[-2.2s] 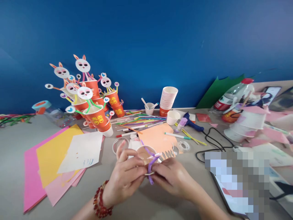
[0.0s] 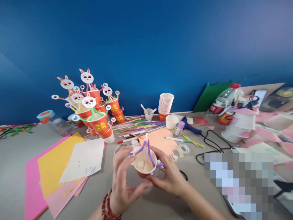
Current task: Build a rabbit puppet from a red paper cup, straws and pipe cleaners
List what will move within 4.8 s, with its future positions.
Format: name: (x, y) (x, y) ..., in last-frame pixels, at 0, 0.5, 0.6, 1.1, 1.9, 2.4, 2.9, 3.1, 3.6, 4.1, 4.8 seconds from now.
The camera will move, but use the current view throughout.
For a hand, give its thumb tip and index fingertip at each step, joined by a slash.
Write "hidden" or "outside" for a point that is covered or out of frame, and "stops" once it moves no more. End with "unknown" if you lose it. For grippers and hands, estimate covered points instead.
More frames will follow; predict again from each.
red paper cup with straws and purple pipe cleaners: (145, 164) (148, 163) (147, 162) (146, 160) (146, 160) (146, 159) (149, 164) (149, 168) (149, 174) (147, 166) (143, 168)
left hand: (148, 178)/(137, 155) (147, 177)/(125, 139) (146, 174)/(129, 140) (146, 172)/(126, 141) (148, 171)/(128, 140) (147, 172)/(129, 141) (139, 167)/(140, 150) (136, 167)/(140, 155) (137, 167)/(144, 156) (147, 172)/(143, 146) (142, 177)/(138, 145)
right hand: (147, 175)/(148, 148) (154, 175)/(151, 147) (153, 174)/(151, 146) (156, 170)/(155, 157) (154, 167)/(156, 157) (152, 170)/(157, 144) (158, 170)/(153, 148) (161, 171)/(152, 150) (160, 176)/(151, 154) (154, 173)/(149, 150) (156, 169)/(150, 161)

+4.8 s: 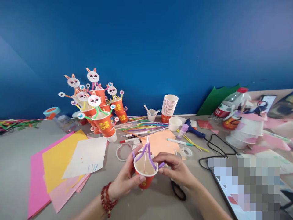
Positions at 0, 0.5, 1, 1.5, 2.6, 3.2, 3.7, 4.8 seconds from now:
red paper cup with straws and purple pipe cleaners: (146, 169) (144, 168) (154, 180) (157, 188) (150, 191) (147, 188) (149, 188) (147, 190)
left hand: (144, 178)/(141, 146) (143, 172)/(137, 143) (152, 187)/(151, 157) (149, 172)/(151, 154) (154, 161)/(155, 165) stops
right hand: (158, 171)/(152, 162) (160, 162)/(153, 150) (161, 160)/(160, 157) (159, 162)/(161, 163) (159, 165)/(160, 164) (156, 166)/(159, 166) (157, 166)/(159, 169) (157, 165)/(159, 162)

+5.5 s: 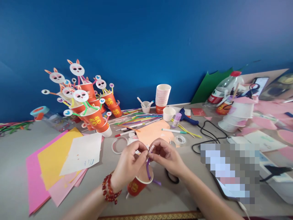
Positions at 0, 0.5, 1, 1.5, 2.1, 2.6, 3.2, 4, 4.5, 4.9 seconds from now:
red paper cup with straws and purple pipe cleaners: (141, 180) (143, 180) (143, 180) (144, 183) (141, 187) (149, 184) (149, 184) (150, 183) (151, 184) (153, 187)
left hand: (146, 151)/(147, 154) (147, 152)/(149, 151) (146, 151)/(147, 150) (148, 150)/(149, 151) (150, 151)/(147, 154) (151, 153)/(149, 155) (151, 152)/(149, 153) (147, 150)/(147, 156) (148, 150)/(148, 157) (150, 152)/(149, 158)
right hand: (149, 155)/(152, 152) (151, 153)/(151, 149) (152, 153)/(150, 141) (151, 152)/(149, 140) (151, 152)/(151, 151) (150, 151)/(154, 153) (151, 150)/(154, 152) (152, 156)/(153, 153) (154, 157)/(154, 155) (154, 155)/(156, 155)

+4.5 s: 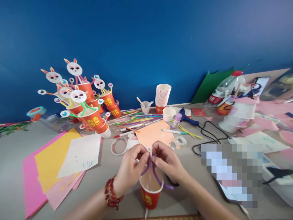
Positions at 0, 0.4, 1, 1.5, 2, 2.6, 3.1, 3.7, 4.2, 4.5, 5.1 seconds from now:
red paper cup with straws and purple pipe cleaners: (151, 188) (153, 191) (154, 190) (152, 186) (141, 165) (141, 156) (142, 158) (140, 154) (137, 158) (136, 160) (134, 151)
left hand: (148, 152)/(147, 159) (149, 154)/(149, 161) (149, 151)/(149, 157) (149, 152)/(148, 154) (130, 137)/(131, 137) (129, 154)/(129, 146) (126, 153)/(126, 143) (142, 161)/(133, 136) (140, 164)/(134, 140) (140, 173)/(136, 141) (139, 157)/(131, 138)
right hand: (154, 159)/(154, 157) (154, 157)/(156, 157) (155, 155)/(154, 155) (151, 157)/(154, 158) (164, 143)/(145, 141) (145, 164)/(141, 143) (146, 168)/(141, 144) (141, 166)/(140, 144) (147, 163)/(144, 145) (150, 163)/(144, 154) (147, 158)/(144, 155)

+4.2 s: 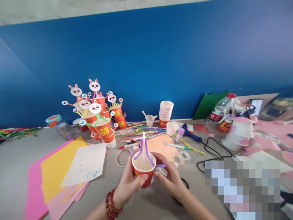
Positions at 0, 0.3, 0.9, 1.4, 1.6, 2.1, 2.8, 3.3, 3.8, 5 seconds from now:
red paper cup with straws and purple pipe cleaners: (144, 168) (144, 169) (140, 161) (141, 163) (141, 164) (142, 166) (143, 166) (144, 166) (142, 165) (137, 160)
blue hot glue gun: (189, 134) (189, 134) (189, 134) (189, 134) (189, 134) (189, 134) (188, 129) (207, 118) (257, 110) (214, 164)
left hand: (147, 173)/(141, 150) (147, 181)/(143, 151) (145, 167)/(138, 149) (146, 170)/(138, 149) (147, 171)/(138, 149) (149, 173)/(140, 152) (148, 172)/(140, 152) (147, 172)/(140, 152) (148, 170)/(140, 152) (145, 170)/(134, 147)
right hand: (154, 173)/(150, 155) (157, 173)/(151, 164) (153, 169)/(150, 166) (151, 174)/(148, 170) (150, 181)/(146, 170) (195, 129)/(195, 127) (189, 132)/(188, 129) (208, 119)/(204, 125) (243, 114)/(243, 120) (198, 170)/(193, 161)

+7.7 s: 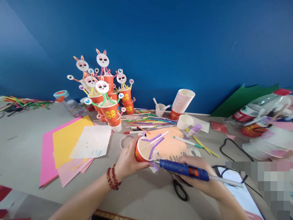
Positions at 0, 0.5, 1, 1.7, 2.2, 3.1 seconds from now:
blue hot glue gun: (183, 169) (183, 169) (184, 169) (185, 170) (183, 169) (199, 167)
right hand: (178, 172)/(180, 173) (177, 170)/(182, 175) (177, 170)/(184, 175) (178, 171)/(184, 177) (177, 172)/(187, 178) (185, 170)/(185, 166)

